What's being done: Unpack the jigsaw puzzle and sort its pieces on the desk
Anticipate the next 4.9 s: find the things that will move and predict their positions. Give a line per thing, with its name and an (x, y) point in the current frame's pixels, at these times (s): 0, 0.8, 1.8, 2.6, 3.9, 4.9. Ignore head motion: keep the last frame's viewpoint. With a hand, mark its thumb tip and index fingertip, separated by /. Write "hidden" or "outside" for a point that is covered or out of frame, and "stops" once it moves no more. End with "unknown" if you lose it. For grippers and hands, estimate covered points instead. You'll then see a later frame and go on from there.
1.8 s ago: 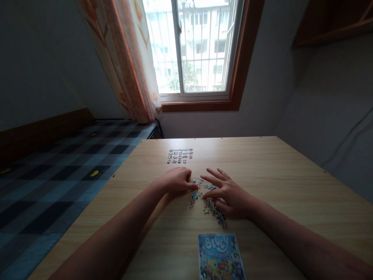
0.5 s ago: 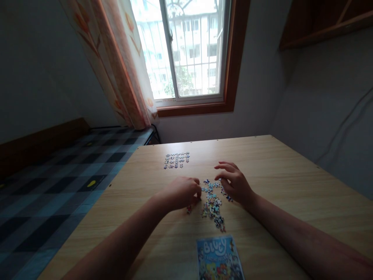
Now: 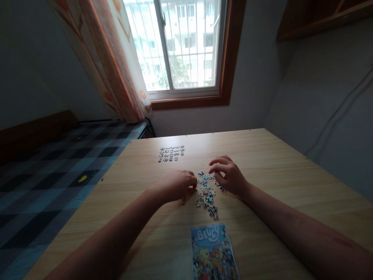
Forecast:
small multicolored jigsaw piece: hidden (205, 197) (199, 168) (182, 159) (181, 160) (179, 161)
left hand: (191, 190)/(192, 191) (193, 183)/(187, 186) (185, 172)/(183, 177) (175, 167)/(176, 160) (176, 166)/(177, 160) (174, 167)/(172, 163)
right hand: (216, 173)/(210, 177) (210, 199)/(206, 202) (202, 166)/(200, 169) (184, 160)/(182, 162) (184, 159)/(181, 160) (180, 161)/(177, 160)

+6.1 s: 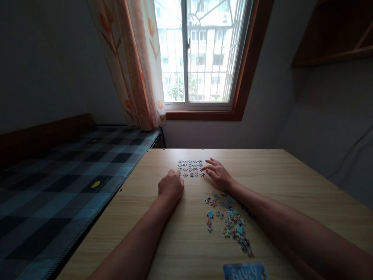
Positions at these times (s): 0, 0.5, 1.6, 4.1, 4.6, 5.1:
left hand: (180, 178)/(180, 175) (179, 178)/(179, 176) (187, 176)/(187, 170) (239, 219)/(234, 222) (246, 227)/(235, 224) (246, 226)/(242, 226)

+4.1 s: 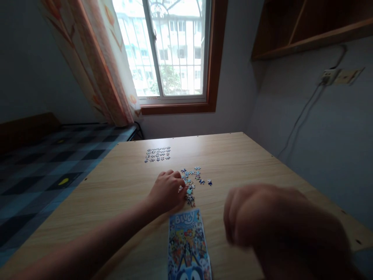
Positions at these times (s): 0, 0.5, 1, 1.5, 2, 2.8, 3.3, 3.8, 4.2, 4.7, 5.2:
light blue jigsaw piece: hidden hidden (190, 189) (150, 168) (144, 168) stops
left hand: (187, 187)/(184, 191) (193, 192)/(186, 192) (192, 191)/(190, 192) (144, 167)/(150, 167) (141, 168)/(145, 167) (143, 167)/(144, 169) (144, 163)/(141, 168) (171, 180)/(173, 180) (177, 192)/(183, 187) stops
right hand: (235, 225)/(232, 242) (223, 167)/(221, 172) (221, 166)/(218, 171) (217, 169)/(213, 172) (214, 172)/(211, 176) (214, 171)/(211, 175) (216, 171)/(212, 173) (200, 187)/(188, 183) (199, 188)/(192, 187) (194, 189)/(188, 183) (193, 184)/(187, 178)

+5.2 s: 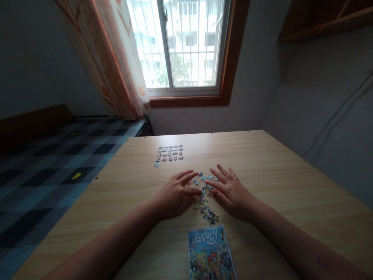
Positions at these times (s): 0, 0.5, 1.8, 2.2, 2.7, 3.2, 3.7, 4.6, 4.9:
pale blue jigsaw piece: hidden hidden hidden hidden hidden (195, 185) (184, 169) (167, 176) (164, 174)
left hand: (194, 198)/(202, 195) (197, 201)/(204, 196) (199, 202)/(205, 196) (196, 197)/(201, 192) (193, 190)/(198, 187) (197, 189)/(200, 187) (184, 171)/(180, 171) (165, 178)/(165, 183) (164, 174)/(161, 178)
right hand: (212, 192)/(205, 184) (210, 189)/(206, 186) (211, 192)/(212, 191) (212, 191)/(210, 192) (225, 173)/(221, 172) (232, 168)/(226, 167) (233, 169)/(227, 168) (232, 173)/(227, 173) (231, 174)/(226, 174)

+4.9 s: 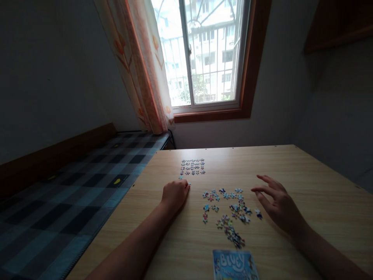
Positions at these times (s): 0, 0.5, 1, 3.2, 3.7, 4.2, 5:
pale blue jigsaw piece: (189, 184) (189, 182) (187, 178) (189, 175) stops
left hand: (189, 185)/(186, 189) (193, 192)/(189, 193) (191, 187)/(187, 183) (205, 191)/(193, 200) (211, 196)/(203, 204) (229, 230)/(231, 226) (226, 228)/(229, 227)

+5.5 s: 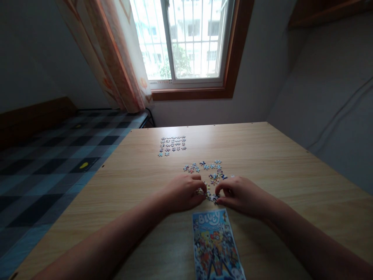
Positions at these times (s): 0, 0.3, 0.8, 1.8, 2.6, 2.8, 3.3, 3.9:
small blue-gray jigsaw piece: hidden hidden hidden hidden (203, 191) (199, 186) (173, 162) (171, 155)
small multicolored jigsaw piece: hidden hidden hidden hidden (211, 198) (211, 199) (219, 182) (223, 163)
left hand: (202, 196)/(205, 195) (200, 189)/(201, 188) (197, 186)/(197, 184) (205, 196)/(209, 194) (201, 196)/(203, 193) (199, 187)/(197, 187) (170, 159)/(172, 159) (167, 164)/(172, 161)
right hand: (219, 201)/(218, 199) (220, 201)/(222, 202) (227, 188)/(227, 191) (218, 192)/(214, 195) (212, 203)/(213, 201) (213, 204)/(213, 202) (219, 183)/(218, 184) (224, 163)/(222, 163)

